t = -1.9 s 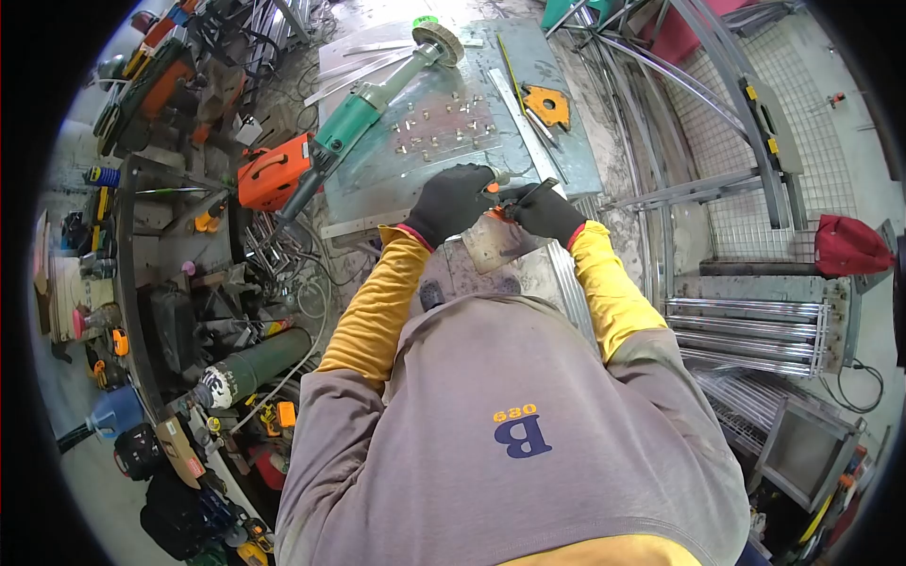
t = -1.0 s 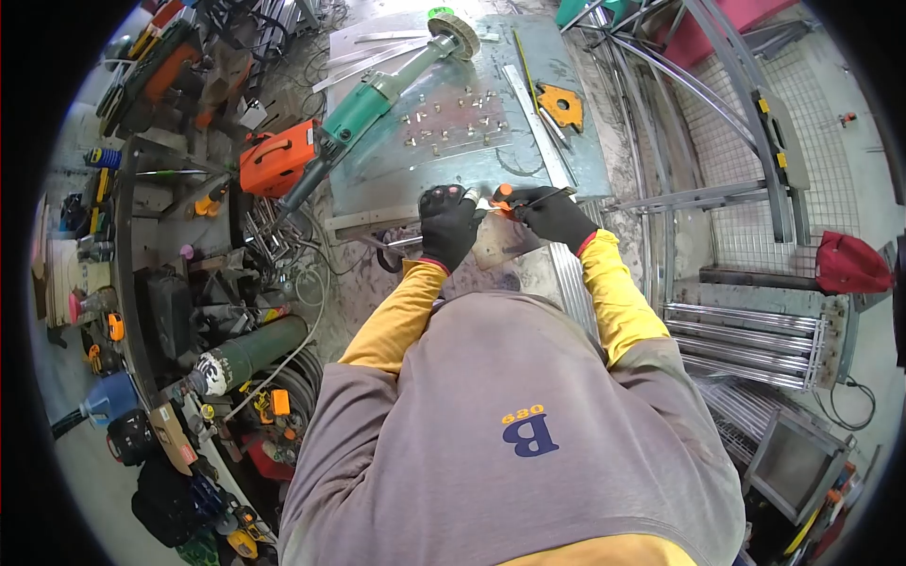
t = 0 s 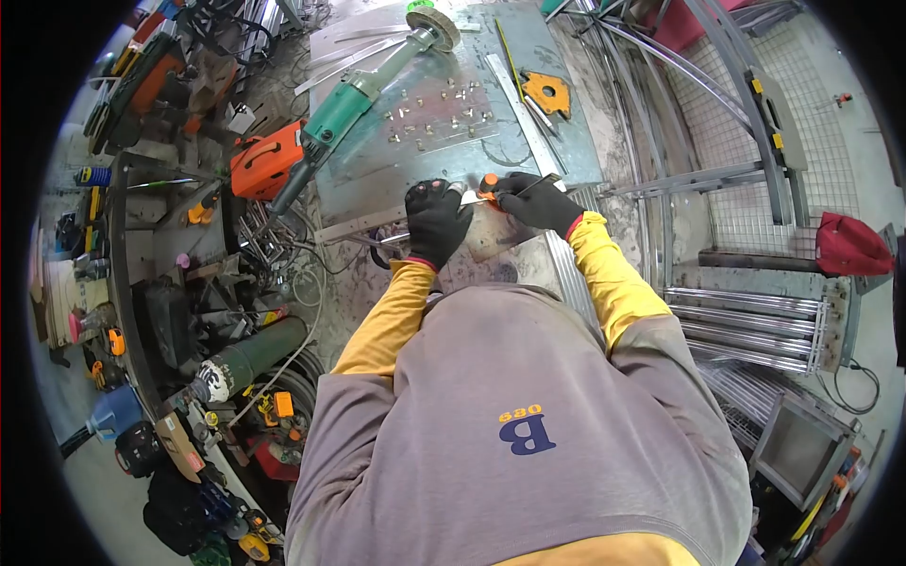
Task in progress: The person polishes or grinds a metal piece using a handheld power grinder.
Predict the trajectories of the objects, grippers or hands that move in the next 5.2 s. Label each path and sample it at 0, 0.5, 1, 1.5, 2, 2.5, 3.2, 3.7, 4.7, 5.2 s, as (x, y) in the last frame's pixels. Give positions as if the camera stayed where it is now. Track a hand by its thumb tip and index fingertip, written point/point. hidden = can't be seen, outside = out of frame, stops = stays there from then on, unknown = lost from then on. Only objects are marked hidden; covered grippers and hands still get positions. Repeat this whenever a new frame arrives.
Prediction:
left hand: (470, 208)/(456, 188) (461, 207)/(449, 189) (459, 206)/(447, 187) (501, 156)/(499, 149) (511, 160)/(516, 144) (518, 158)/(517, 142) (506, 156)/(503, 152) (494, 147)/(495, 146) (507, 159)/(504, 166) (492, 192)/(498, 155)

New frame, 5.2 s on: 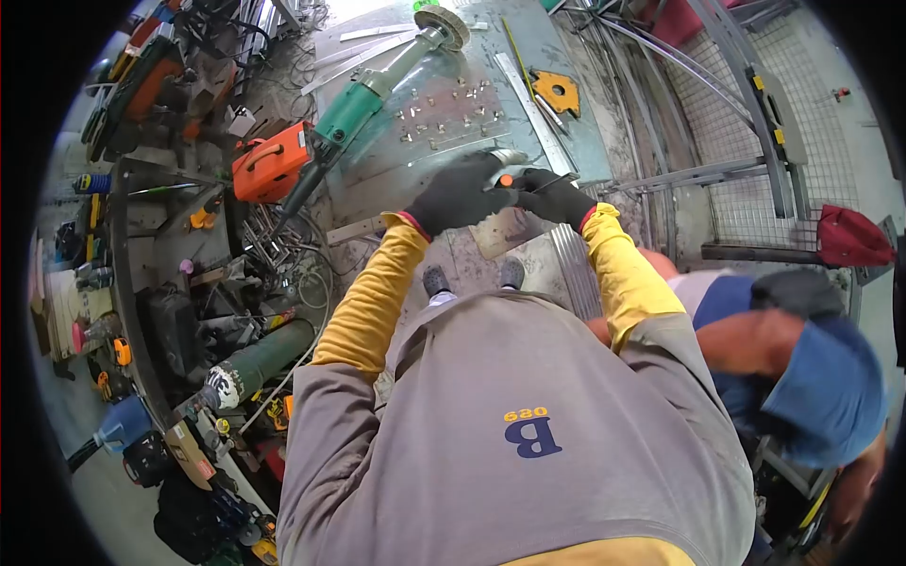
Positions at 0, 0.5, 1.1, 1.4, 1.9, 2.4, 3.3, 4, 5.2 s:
flat metal strip with holes: (385, 222) (385, 222) (385, 222) (410, 217) (421, 212) (423, 210) (424, 210) (425, 209) (416, 210)
left hand: (513, 193)/(517, 155) (522, 197)/(518, 173) (514, 193)/(500, 171) (497, 224)/(482, 202) (495, 208)/(501, 195) stops

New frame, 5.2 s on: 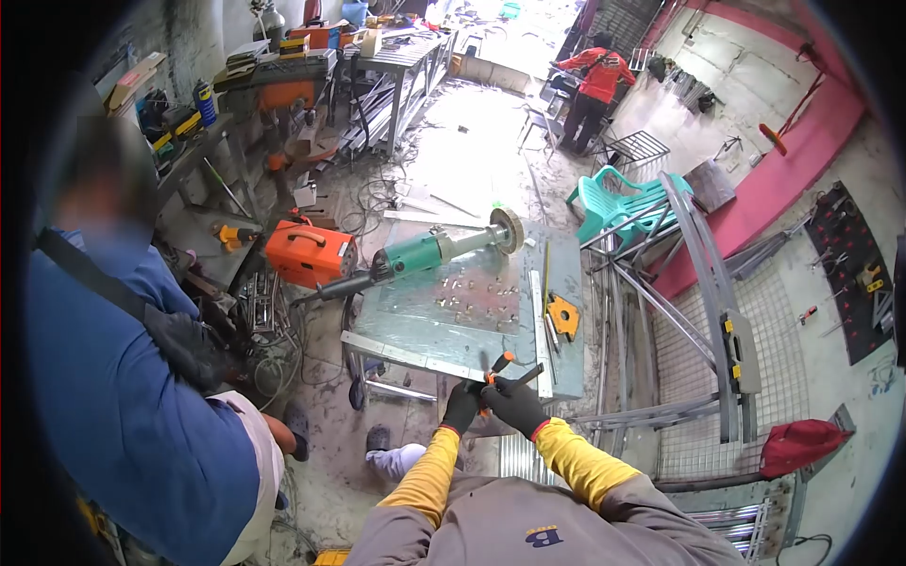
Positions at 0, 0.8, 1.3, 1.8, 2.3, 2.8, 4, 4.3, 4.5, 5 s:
flat metal strip with holes: (418, 361) (420, 361) (420, 361) (424, 361) (428, 362) (434, 364) (512, 363) stops
left hand: (481, 384)/(486, 385) (485, 386)/(489, 378) (467, 402)/(456, 398) (455, 388)/(456, 362) (481, 384)/(475, 363) (487, 382)/(481, 364) (514, 369)/(497, 360) (510, 365)/(502, 356) stops

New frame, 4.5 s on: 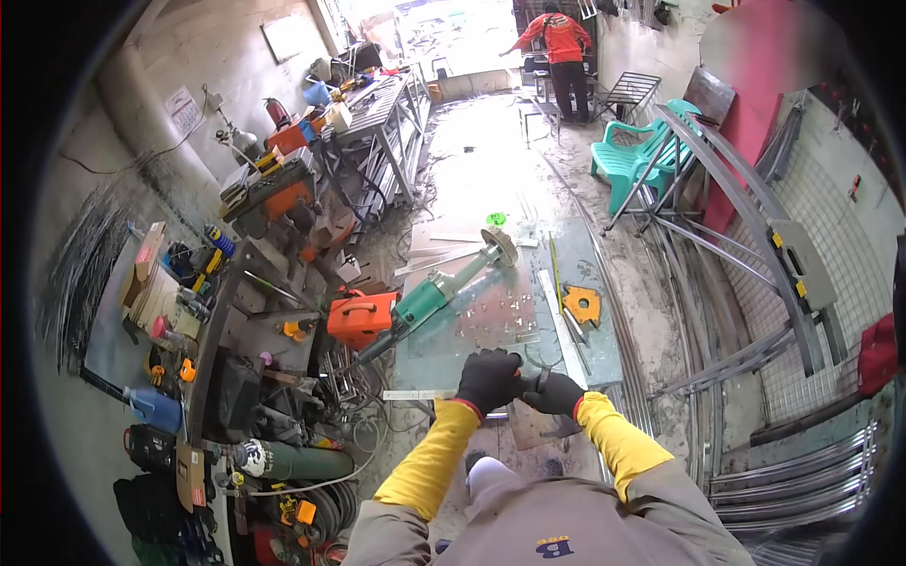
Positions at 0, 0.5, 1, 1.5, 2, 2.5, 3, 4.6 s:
left hand: (526, 380)/(514, 372) (523, 378)/(513, 374) (534, 364)/(540, 358) (514, 356)/(524, 360) (521, 355)/(521, 357) (519, 349)/(523, 353) (513, 353)/(520, 354) (529, 367)/(530, 373)

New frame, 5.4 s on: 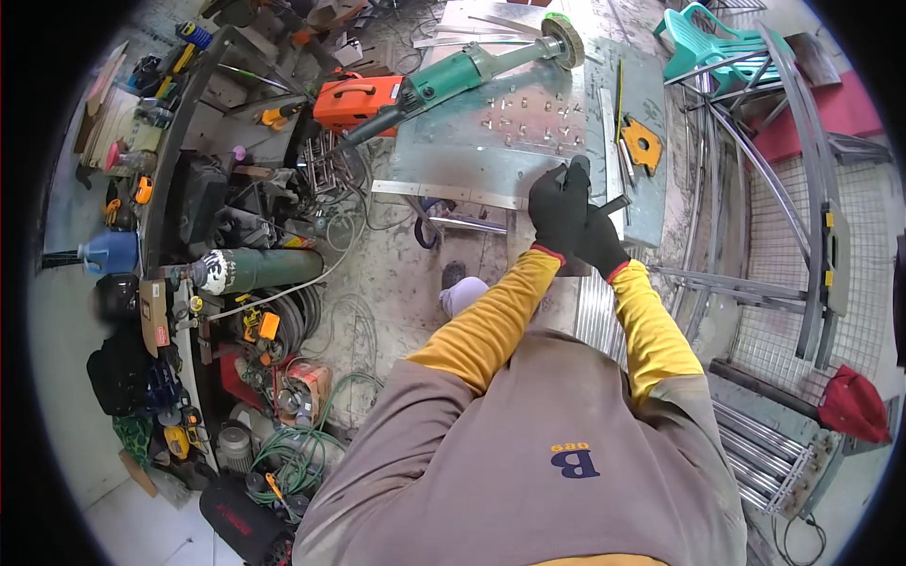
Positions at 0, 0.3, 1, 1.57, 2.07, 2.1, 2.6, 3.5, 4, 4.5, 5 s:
green straight grinder with buffing wheel: (464, 69) (464, 69) (467, 75) (472, 81) (468, 90) (469, 88) (441, 109) (422, 313) (475, 309) stops
orange and black bar clamp: (600, 212) (601, 217) (567, 222) stops
left hand: (576, 167)/(575, 177) (575, 165)/(574, 186) (369, 141)/(357, 111) (380, 134)/(375, 112) (378, 137)/(378, 129) (379, 138)/(379, 129) (361, 236)/(356, 222) (419, 423)/(410, 413) (463, 417)/(452, 410) (463, 407)/(450, 400) (460, 404)/(447, 399)
right hand: (558, 227)/(564, 213) (559, 228)/(566, 220) (567, 271)/(580, 273) (518, 71)/(511, 74) (515, 47)/(515, 53) (517, 47)/(516, 52) (482, 32)/(474, 35) (405, 258)/(407, 259) (469, 251)/(467, 256) (475, 248)/(472, 256) (478, 249)/(475, 254)

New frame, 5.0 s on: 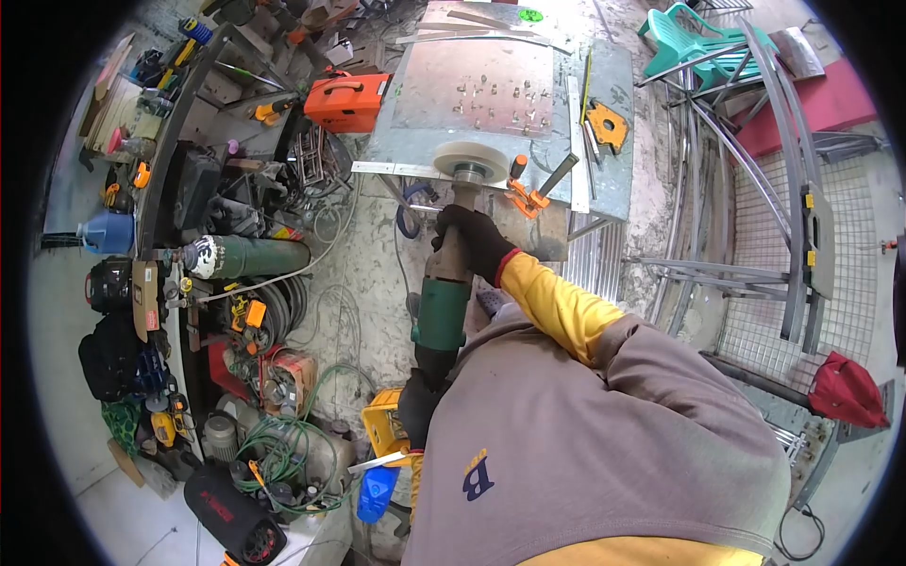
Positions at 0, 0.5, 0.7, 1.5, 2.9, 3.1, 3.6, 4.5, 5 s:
green straight grinder with buffing wheel: (449, 276) (447, 277) (418, 275) (386, 271) (340, 260) (342, 259) (441, 272) (345, 260) (444, 278)
left hand: (432, 376)/(419, 371) (428, 376)/(415, 372) (422, 383)/(408, 379) (394, 373)/(382, 372) (357, 359)/(347, 359) (357, 360)/(348, 359) (442, 376)/(418, 376) (358, 364)/(349, 362) (442, 379)/(422, 377)
right hand: (444, 216)/(441, 222) (442, 218)/(440, 224) (408, 215)/(406, 221) (372, 211)/(374, 217) (327, 202)/(329, 208) (327, 206)/(333, 208) (439, 211)/(437, 213) (330, 205)/(332, 210) (441, 214)/(438, 219)

